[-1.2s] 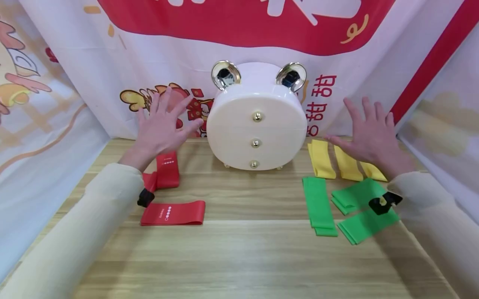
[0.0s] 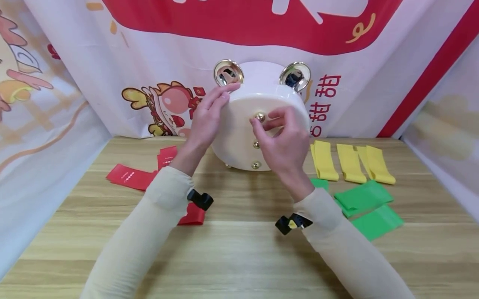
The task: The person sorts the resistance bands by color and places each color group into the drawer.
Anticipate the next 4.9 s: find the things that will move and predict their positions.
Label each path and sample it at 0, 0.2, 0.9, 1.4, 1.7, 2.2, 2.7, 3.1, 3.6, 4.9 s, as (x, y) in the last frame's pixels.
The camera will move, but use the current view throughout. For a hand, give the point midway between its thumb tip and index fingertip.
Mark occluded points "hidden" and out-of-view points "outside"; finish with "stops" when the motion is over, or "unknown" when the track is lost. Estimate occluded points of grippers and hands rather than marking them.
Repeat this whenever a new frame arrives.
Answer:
white drawer with gold knob: (259, 112) (259, 112) (258, 113) (259, 117) (259, 121) (259, 127) (260, 129) (264, 130) stops
right hand: (258, 117) (255, 118) (255, 120) (255, 128) (254, 135) (255, 148) (257, 151) (262, 152) (266, 154) (337, 124)

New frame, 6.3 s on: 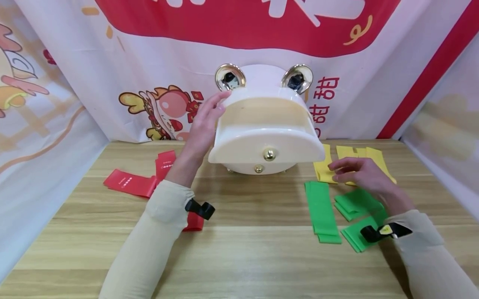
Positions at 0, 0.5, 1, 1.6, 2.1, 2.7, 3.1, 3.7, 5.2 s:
yellow resistance band: (324, 167) (322, 167) (322, 165) (328, 159) (332, 155) (338, 137) (345, 118) (344, 84) (286, 103)
right hand: (326, 171) (323, 178) (323, 176) (330, 151) (341, 137) (351, 111) (360, 87) (369, 40) (296, 78)

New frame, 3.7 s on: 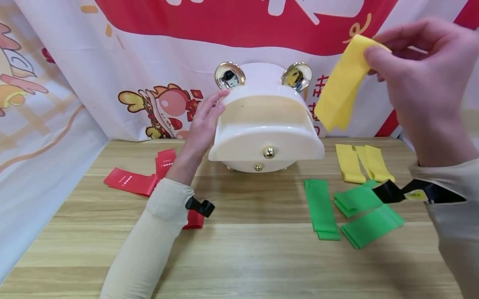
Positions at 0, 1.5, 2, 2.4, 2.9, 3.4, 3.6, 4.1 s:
yellow resistance band: (344, 82) (286, 101) (265, 107) (253, 115) (224, 134) stops
right hand: (368, 38) (295, 76) (267, 93) (253, 107) (246, 113) (273, 101) (301, 99) (344, 132)

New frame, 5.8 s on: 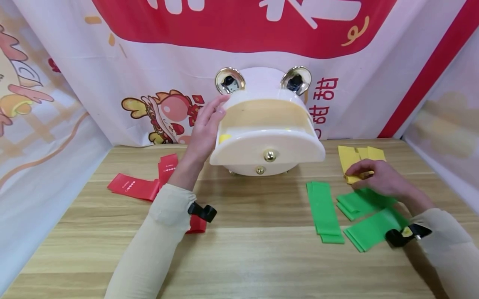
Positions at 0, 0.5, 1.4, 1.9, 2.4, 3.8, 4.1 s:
yellow resistance band: (350, 162) (349, 162) (352, 158) (341, 158) (337, 145) (325, 91) (310, 83)
right hand: (343, 179) (346, 176) (350, 147) (350, 133) (344, 118) (334, 41) (325, 29)

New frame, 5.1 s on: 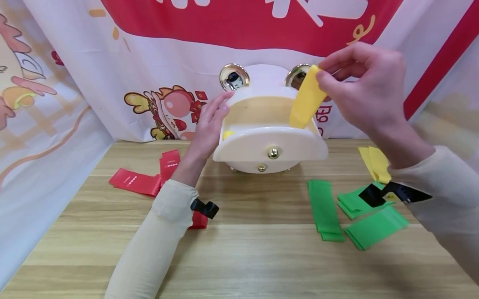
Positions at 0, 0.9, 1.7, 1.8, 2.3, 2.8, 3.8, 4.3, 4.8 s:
yellow resistance band: (308, 98) (275, 108) (285, 118) (286, 119) (293, 126) stops
right hand: (315, 65) (272, 90) (252, 113) (253, 114) (291, 102) (358, 110) (382, 166) (377, 174) (377, 178)

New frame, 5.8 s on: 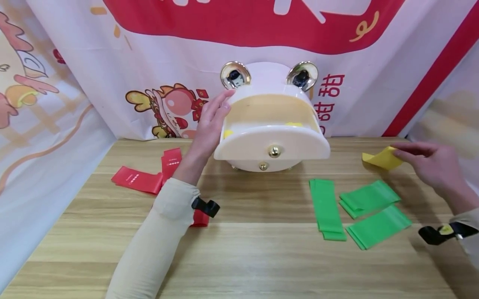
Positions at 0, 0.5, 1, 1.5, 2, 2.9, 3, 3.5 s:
yellow resistance band: (384, 159) (372, 159) (355, 155) (345, 150) (341, 138) (340, 103) (340, 96) (317, 83)
right hand: (388, 148) (377, 139) (363, 131) (353, 120) (349, 104) (355, 54) (357, 43) (335, 33)

